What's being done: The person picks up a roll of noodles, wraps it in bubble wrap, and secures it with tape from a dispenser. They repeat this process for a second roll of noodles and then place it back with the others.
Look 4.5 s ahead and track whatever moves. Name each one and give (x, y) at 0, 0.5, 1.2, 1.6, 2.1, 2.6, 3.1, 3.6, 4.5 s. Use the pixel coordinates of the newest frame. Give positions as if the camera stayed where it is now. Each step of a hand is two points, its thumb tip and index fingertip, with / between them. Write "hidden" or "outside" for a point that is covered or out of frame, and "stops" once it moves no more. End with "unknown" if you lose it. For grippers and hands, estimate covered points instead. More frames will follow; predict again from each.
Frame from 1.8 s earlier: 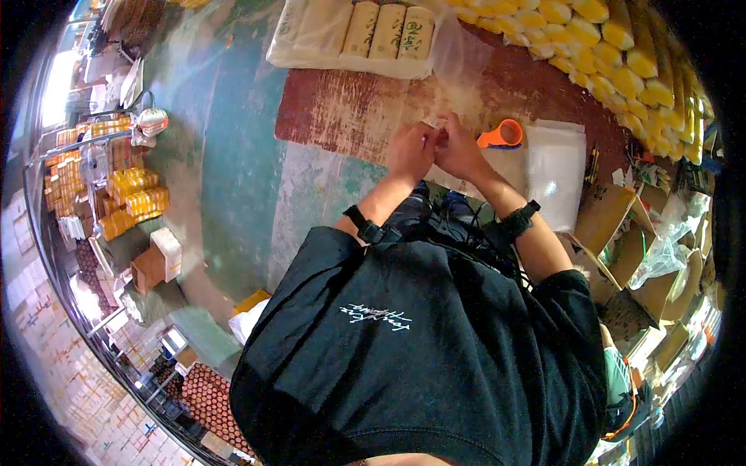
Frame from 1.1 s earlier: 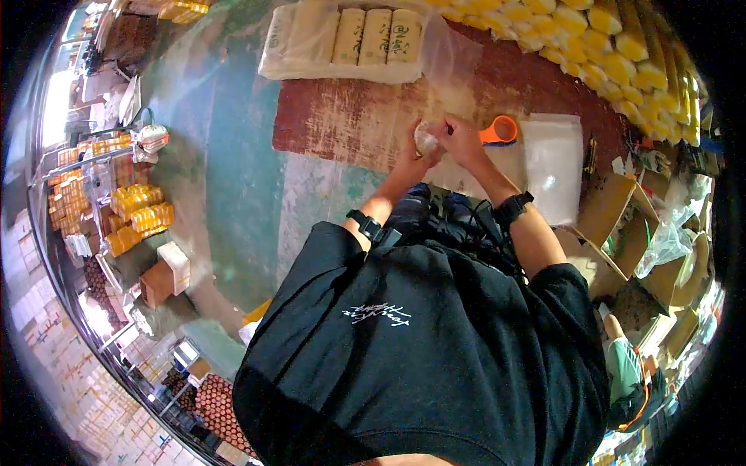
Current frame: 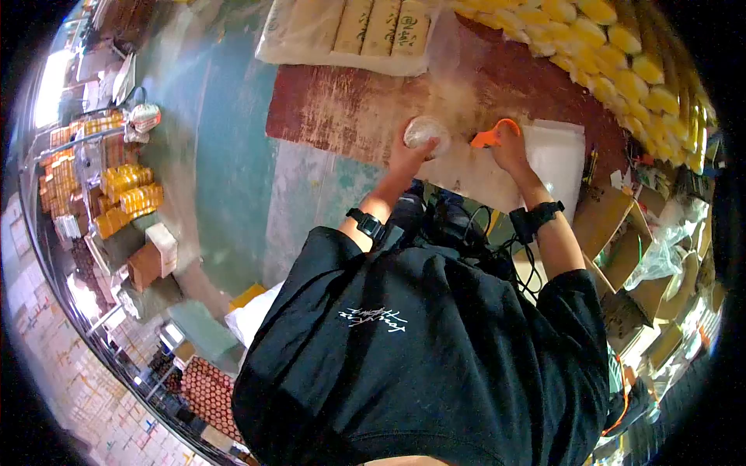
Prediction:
bubble-wrapped noodle roll: (427, 136) (431, 138) (429, 134) (436, 130) (432, 126) (414, 105) (398, 102) (410, 122) (437, 140)
orange and blue tape dispenser: (497, 135) (492, 141) (441, 141) (463, 142) (469, 148) (439, 130) (418, 117) (426, 123) (444, 128)
left hand: (436, 140)/(416, 119) (442, 147)/(423, 120) (453, 152)/(428, 119) (443, 126)/(435, 113) (438, 120)/(431, 111) (414, 91)/(416, 82) (401, 92)/(405, 84) (413, 111)/(416, 108) (440, 140)/(427, 121)
right hand: (484, 145)/(491, 132) (496, 153)/(504, 129) (439, 144)/(469, 143) (462, 144)/(482, 152) (467, 146)/(482, 160) (436, 128)/(454, 144) (419, 115)/(437, 136) (426, 122)/(439, 138) (438, 115)/(456, 133)

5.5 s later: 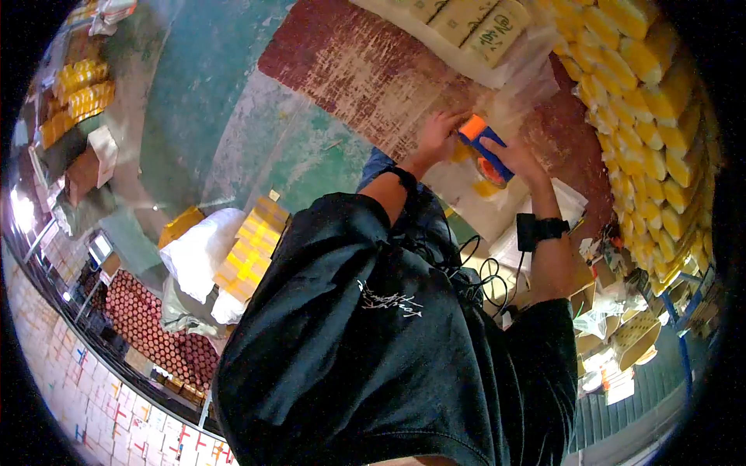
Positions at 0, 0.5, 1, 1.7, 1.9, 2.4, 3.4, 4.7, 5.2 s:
bubble-wrapped noodle roll: (459, 144) (452, 143) (458, 146) (460, 149) (457, 148) (505, 186) (464, 116) (451, 110) (476, 133)
orange and blue tape dispenser: (485, 148) (481, 160) (488, 171) (508, 207) (514, 214) (532, 227) (511, 181) (504, 178) (525, 201)
left hand: (456, 133)/(469, 115) (451, 152)/(470, 120) (448, 159)/(471, 130) (455, 172)/(485, 146) (467, 188)/(495, 168) (493, 203)/(524, 174) (455, 128)/(480, 102) (456, 149)/(484, 128) (473, 165)/(505, 141)
right hand: (482, 140)/(488, 150) (476, 156)/(485, 159) (483, 169)/(492, 165) (502, 202)/(505, 200) (506, 210)/(506, 214) (524, 220)/(518, 219) (498, 169)/(501, 172) (493, 176)/(497, 164) (513, 196)/(512, 205)

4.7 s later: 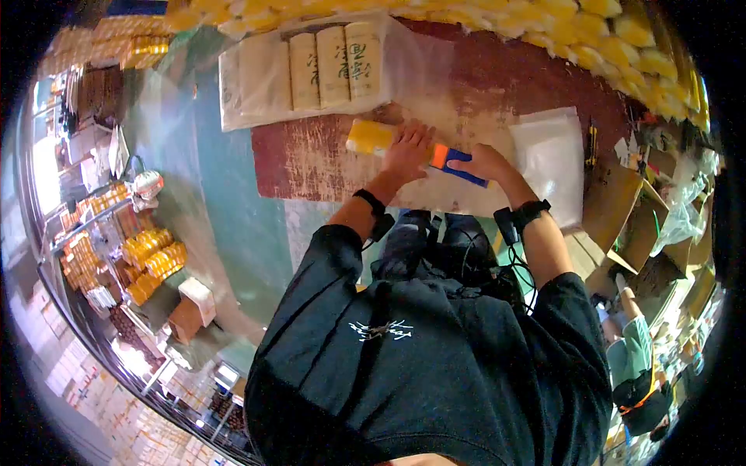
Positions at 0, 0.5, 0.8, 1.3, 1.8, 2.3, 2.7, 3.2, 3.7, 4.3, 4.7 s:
bubble-wrapped noodle roll: (392, 141) (411, 146) (437, 160) (430, 159) (434, 163) (462, 157) (465, 167) (420, 156) (396, 153) (398, 149) (531, 148)
orange and blue tape dispenser: (456, 163) (481, 166) (483, 170) (484, 171) (484, 174) (480, 164) (477, 163) (519, 193) (473, 150) stops
left hand: (422, 167)/(427, 133) (433, 172)/(442, 130) (439, 184)/(442, 134) (441, 178)/(432, 134) (452, 162)/(428, 134) (466, 161)/(467, 135) (470, 165)/(468, 137) (420, 156)/(394, 128) (377, 160)/(357, 138) (385, 154)/(366, 130) (506, 171)/(488, 106)
right hand: (453, 167)/(459, 153) (481, 170)/(497, 177) (481, 181)/(495, 181) (480, 184)/(492, 180) (481, 188)/(501, 186) (476, 173)/(488, 163) (476, 168)/(489, 160) (515, 190)/(527, 196) (461, 166)/(471, 148) (399, 169)/(392, 128) (530, 203)/(552, 147)

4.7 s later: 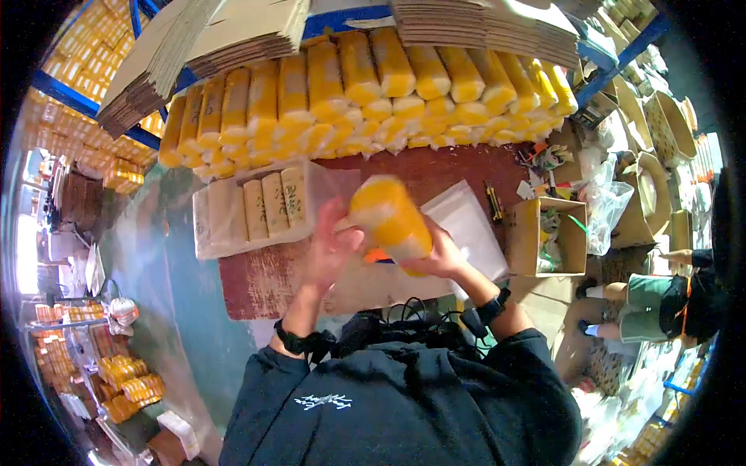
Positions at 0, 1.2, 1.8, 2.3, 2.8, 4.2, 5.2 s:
bubble-wrapped noodle roll: (393, 221) (591, 93) (579, 90) (574, 89) (576, 85) (577, 83) hidden
left hand: (360, 235)/(344, 204) (414, 279)/(408, 274) (427, 267)/(421, 264) (418, 269)/(411, 267) (440, 232)/(435, 226) (347, 289)/(342, 284) (237, 217)/(230, 219)
right hand: (405, 257)/(410, 214) (583, 95)/(601, 103) (571, 90)/(587, 87) (574, 89)/(584, 96) (572, 99)/(573, 104) (499, 178)/(497, 172) (485, 255)/(485, 246)

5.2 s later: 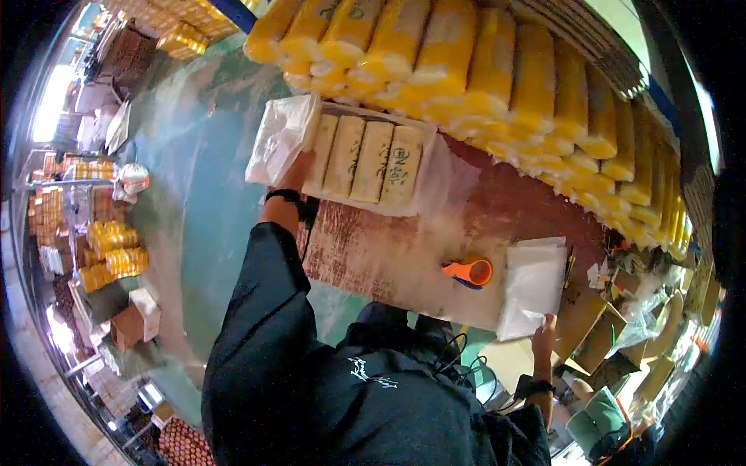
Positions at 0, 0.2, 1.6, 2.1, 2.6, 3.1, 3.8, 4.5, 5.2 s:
paper-wrapped noodle roll: (303, 149) (308, 149) (483, 343) (474, 338) (455, 345) (442, 341) (441, 341) (414, 308) (408, 298)
bubble wrap sleeve: (532, 289) (531, 290) (513, 307) (514, 271) (489, 291) (478, 250) (488, 233) (416, 273) (409, 301)
left hand: (316, 152)/(305, 148) (316, 157)/(313, 159) (480, 358)/(487, 331) (470, 352)/(477, 328) (454, 362)/(463, 331) (447, 362)/(446, 313) (444, 356)/(439, 306) (381, 281)/(402, 276) (395, 298)/(409, 304)
right hand: (542, 324)/(546, 316) (549, 333)/(555, 323) (508, 312)/(494, 306) (545, 295)/(545, 293) (498, 297)/(494, 295) (509, 294)/(507, 289) (498, 296)/(489, 277) (418, 298)/(409, 295) (414, 306)/(405, 303)

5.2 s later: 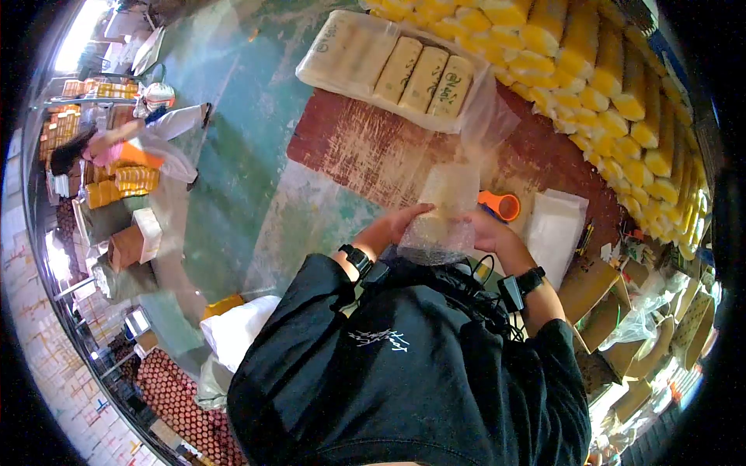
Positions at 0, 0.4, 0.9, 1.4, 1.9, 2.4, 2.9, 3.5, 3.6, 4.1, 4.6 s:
orange and blue tape dispenser: (500, 206) (500, 206) (500, 206) (500, 206) (500, 206) (500, 206) (500, 206) (497, 206) (497, 207) (479, 203) (468, 187)
paper-wrapped noodle roll: (444, 205) (422, 172) (423, 191) (425, 201) (428, 198) (425, 193) (432, 175) (434, 179) (420, 183) (414, 189) (408, 192)
bubble wrap sleeve: (442, 214) (427, 186) (426, 197) (428, 206) (430, 203) (426, 198) (432, 178) (443, 177) (425, 181) (418, 186) (413, 189)
left hand: (432, 203)/(442, 216) (422, 202)/(428, 202) (416, 196)/(422, 189) (415, 189)/(417, 184) (414, 182)/(418, 175) (428, 184)/(426, 174) (437, 185)/(417, 165) (445, 194)/(454, 154) (444, 191)/(454, 156) (444, 194)/(455, 177) (445, 201)/(450, 191)
right hand: (451, 212)/(440, 210) (444, 195)/(443, 188) (450, 210)/(449, 204) (459, 221)/(459, 218) (455, 211)/(467, 198) (427, 210)/(439, 184) (433, 212)/(448, 193) (487, 217)/(507, 203) (486, 216)/(506, 201) (476, 209)/(488, 198) (464, 179)/(468, 193)

